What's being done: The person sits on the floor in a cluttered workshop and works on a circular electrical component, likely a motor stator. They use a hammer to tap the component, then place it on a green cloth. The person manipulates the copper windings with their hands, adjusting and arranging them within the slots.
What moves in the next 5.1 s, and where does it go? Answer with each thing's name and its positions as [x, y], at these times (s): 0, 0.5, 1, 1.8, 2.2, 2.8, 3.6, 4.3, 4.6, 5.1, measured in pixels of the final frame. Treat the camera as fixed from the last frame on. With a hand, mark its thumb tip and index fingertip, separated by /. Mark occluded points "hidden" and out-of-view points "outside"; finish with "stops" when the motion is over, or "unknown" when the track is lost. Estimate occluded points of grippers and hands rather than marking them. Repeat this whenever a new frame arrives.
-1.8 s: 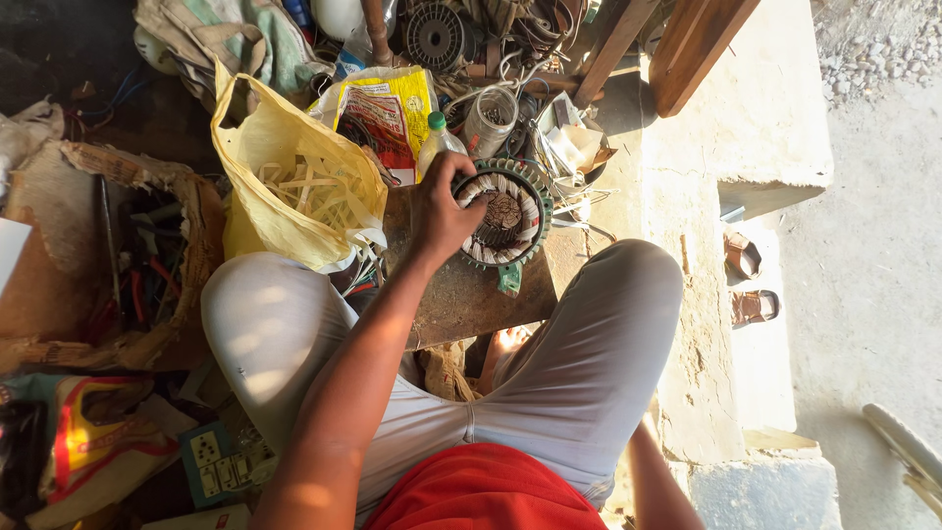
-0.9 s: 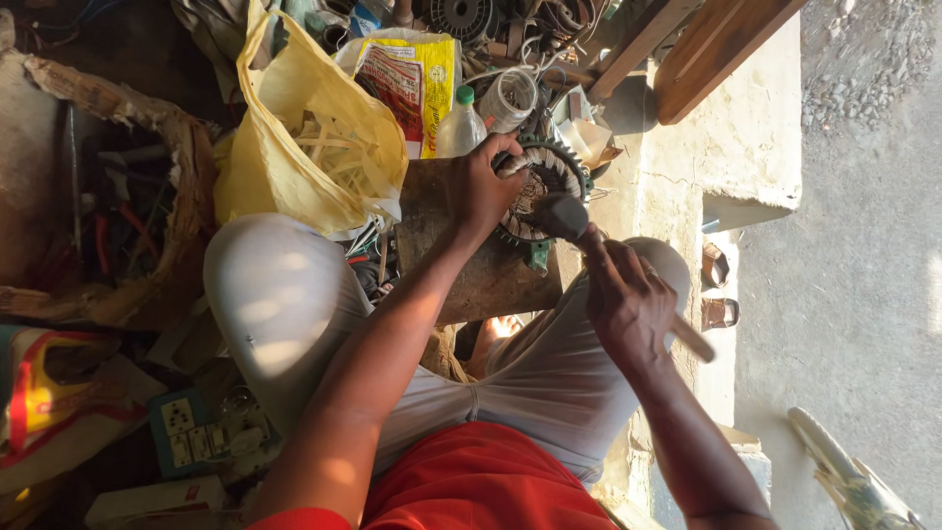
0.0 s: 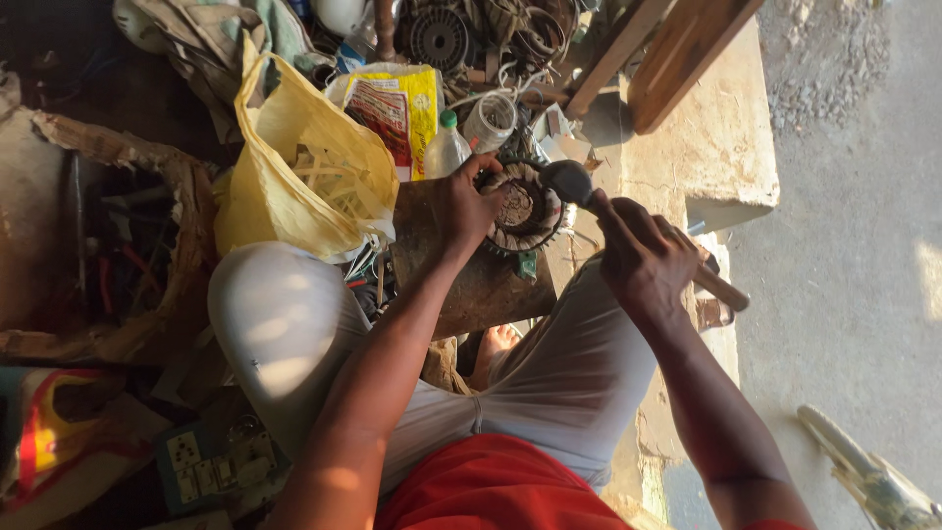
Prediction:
green finned motor stator: [520, 208] [520, 215] [522, 215] [527, 210] [525, 218] [508, 238] [487, 235] [488, 232] [492, 233] [484, 234]
black mallet with wooden handle: [618, 221] [581, 215] [563, 221] [613, 270] [636, 259] [570, 215] [682, 234] hidden hidden hidden
left hand: [504, 185]/[495, 170] [507, 199]/[481, 147] [514, 223]/[487, 156] [517, 228]/[494, 158] [506, 228]/[496, 170] [495, 237]/[477, 190] [406, 229]/[389, 207] [454, 241]/[417, 215] [461, 236]/[426, 208] [448, 239]/[417, 223]
right hand: [608, 219]/[603, 192] [578, 208]/[566, 180] [563, 221]/[545, 186] [589, 267]/[589, 248] [626, 267]/[646, 245] [555, 186]/[555, 198] [681, 213]/[683, 214] [602, 327]/[608, 319] [595, 318]/[596, 307] [699, 245]/[702, 243]

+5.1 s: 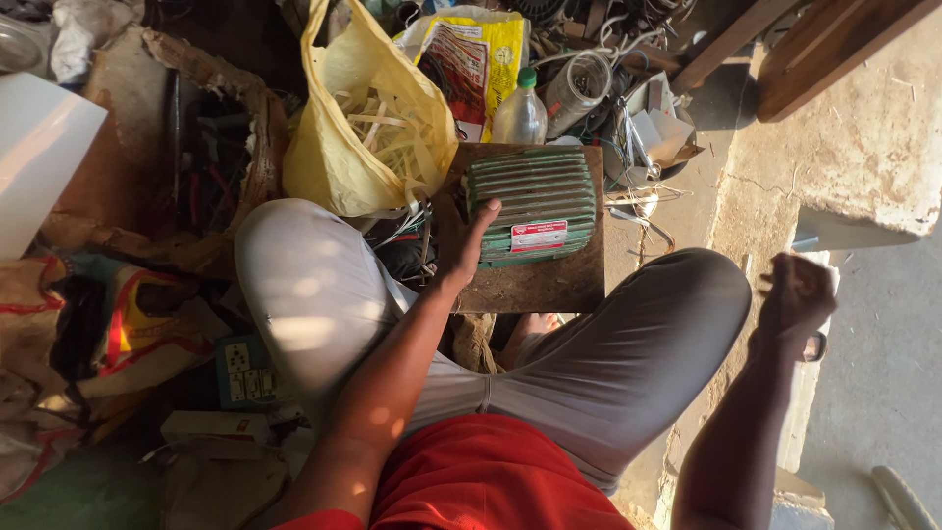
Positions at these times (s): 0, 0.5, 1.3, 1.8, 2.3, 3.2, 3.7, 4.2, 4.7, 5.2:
green finned motor stator: [531, 206] [526, 208] [533, 242] [566, 270] [566, 270] [566, 270] [566, 270] [566, 270] [566, 270] hidden
dark green cloth: hidden hidden hidden hidden hidden hidden hidden outside [487, 183] [548, 202]
left hand: [493, 205]/[467, 184] [503, 209]/[459, 169] [503, 218]/[487, 193] [581, 235]/[562, 175] [589, 340]/[584, 276] [587, 357]/[583, 290] [604, 327]/[588, 246] [63, 89]/outside [388, 221]/[396, 214] [411, 249]/[368, 233]
right hand: [782, 260]/[786, 258] [570, 165]/[559, 154] [582, 215]/[589, 196] [615, 179]/[658, 151] outside unknown

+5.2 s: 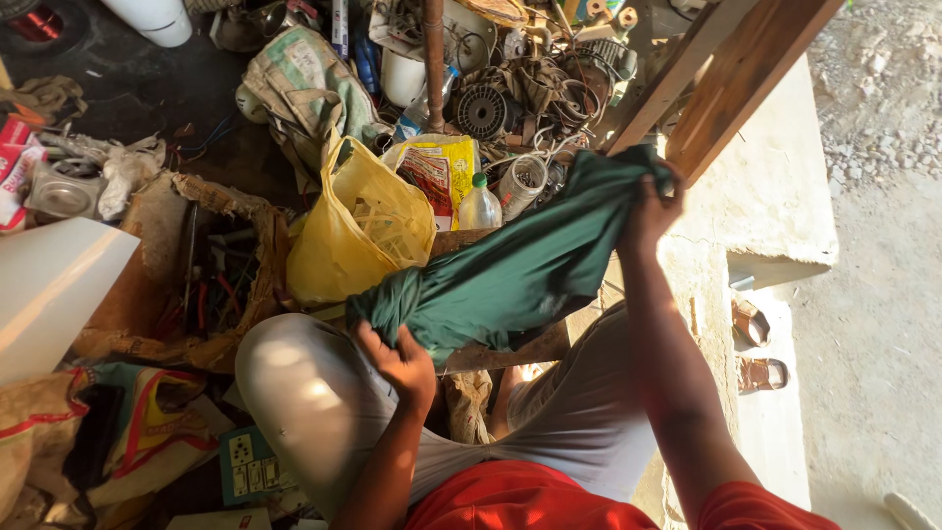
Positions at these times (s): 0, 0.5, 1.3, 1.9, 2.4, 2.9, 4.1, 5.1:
green finned motor stator: hidden hidden hidden hidden hidden [488, 267] hidden [471, 305]
dark green cloth: [508, 268] [490, 283] [480, 290] [509, 274] [482, 268] [444, 267] [508, 246] [519, 299]
left hand: [400, 326]/[362, 319] [473, 282]/[445, 251] [432, 268]/[422, 244] [477, 267]/[468, 253] [433, 284]/[446, 275] [420, 297]/[424, 285] [503, 281]/[489, 268] [463, 248]/[452, 261]
right hand: [643, 180]/[657, 167] [551, 226]/[551, 232] [540, 246]/[548, 242] [545, 229]/[547, 221] [490, 273]/[512, 245] [445, 319]/[463, 286] [518, 207]/[528, 182] [454, 376]/[450, 328]

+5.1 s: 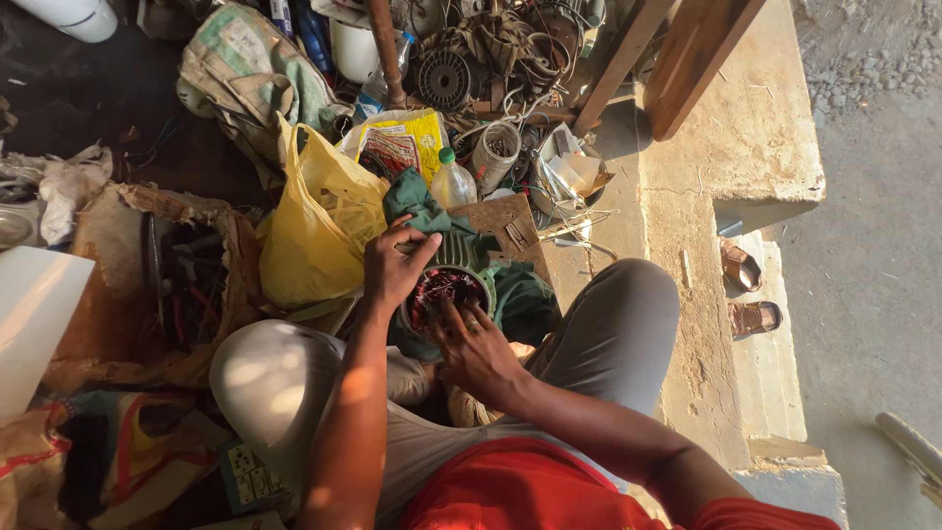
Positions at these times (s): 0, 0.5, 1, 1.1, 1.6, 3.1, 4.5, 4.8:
green finned motor stator: [449, 291] [438, 293] [453, 265] [462, 253] [458, 257] [479, 240] [464, 233] [466, 239]
dark green cloth: [497, 280] [497, 296] [504, 293] [498, 305] [481, 298] stops
left hand: [435, 233]/[425, 246] [437, 240]/[427, 250] [463, 207]/[458, 212] [468, 197]/[462, 199] [418, 203]/[419, 224] [440, 218]/[437, 227] [454, 214]/[423, 189] [433, 201]/[410, 183]
right hand: [438, 363]/[430, 316] [476, 232]/[483, 218] [549, 192]/[565, 177] [531, 198]/[547, 183] [473, 197]/[474, 202] [583, 214]/[592, 196] [456, 255]/[471, 217] [483, 247]/[494, 227]

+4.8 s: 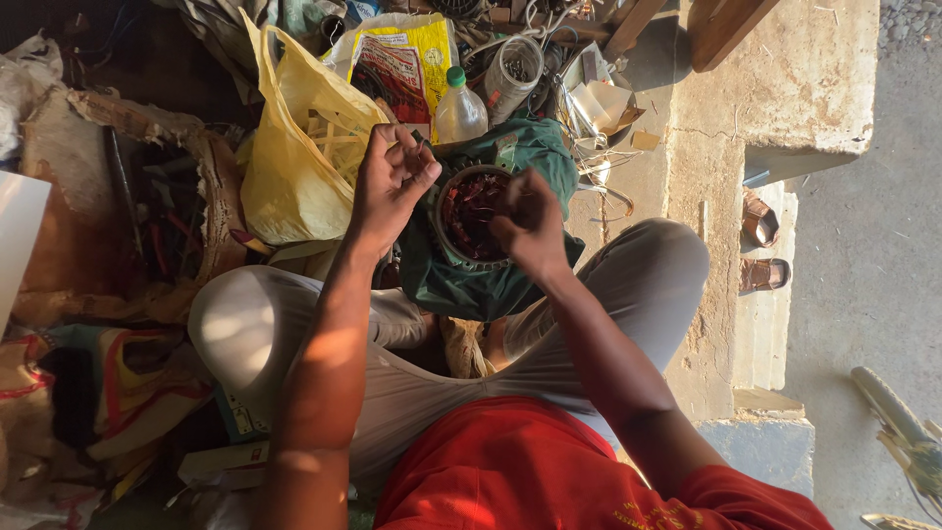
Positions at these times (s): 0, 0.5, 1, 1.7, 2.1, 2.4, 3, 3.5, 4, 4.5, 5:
green finned motor stator: [478, 215] [498, 220] [493, 219] [493, 219] [494, 221] [489, 228] [491, 239] [491, 239] [496, 256] [482, 232] [486, 263]
left hand: [443, 167]/[417, 142] [491, 210]/[476, 174] [419, 158]/[403, 138] [511, 241]/[499, 235] [451, 215]/[448, 213] [483, 275]/[474, 238] [431, 248]/[447, 254] [156, 252]/[203, 223] [536, 225]/[534, 206] [216, 218]/[303, 173] [333, 238]/[323, 191]
right hand: [496, 225]/[511, 203] [580, 218]/[598, 217] [507, 246]/[513, 237] [723, 158]/[742, 162] [492, 267]/[492, 232] [531, 236]/[524, 241] [633, 254]/[596, 240] [640, 285]/[593, 283] outside [503, 238]/[501, 224] [762, 246]/[784, 226]

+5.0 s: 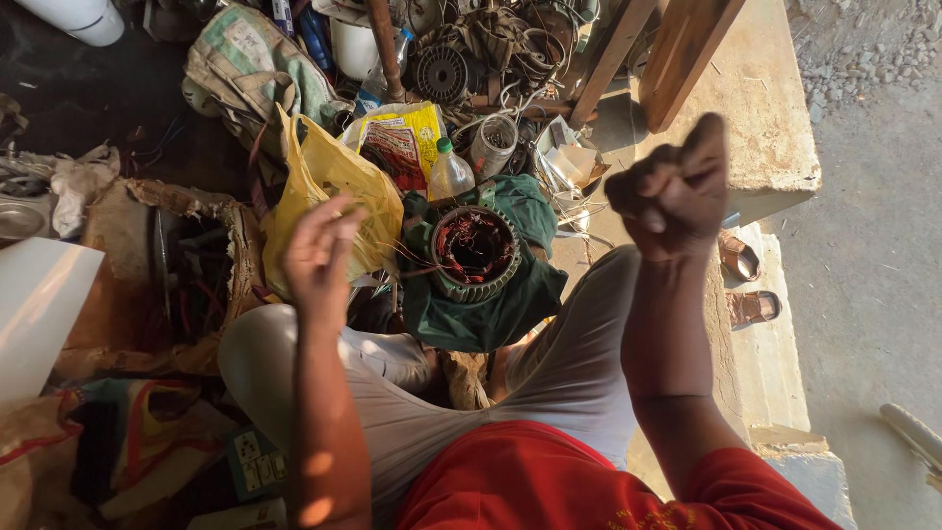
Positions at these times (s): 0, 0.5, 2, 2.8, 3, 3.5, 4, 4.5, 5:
left hand: [347, 235]/[339, 200] [463, 215]/[450, 212] [451, 247]/[443, 247] [467, 258]/[451, 225] [470, 245]/[455, 238] [464, 245]/[441, 235] [430, 229]/[413, 225] [464, 250]/[454, 231] [277, 269]/[295, 269]
right hand: [672, 188]/[685, 172] [498, 271]/[493, 258] [543, 128]/[547, 126] [477, 190]/[480, 186] [485, 196]/[486, 178] [492, 244]/[498, 209] [518, 252]/[513, 229] [542, 236]/[541, 232] [473, 289]/[479, 272]

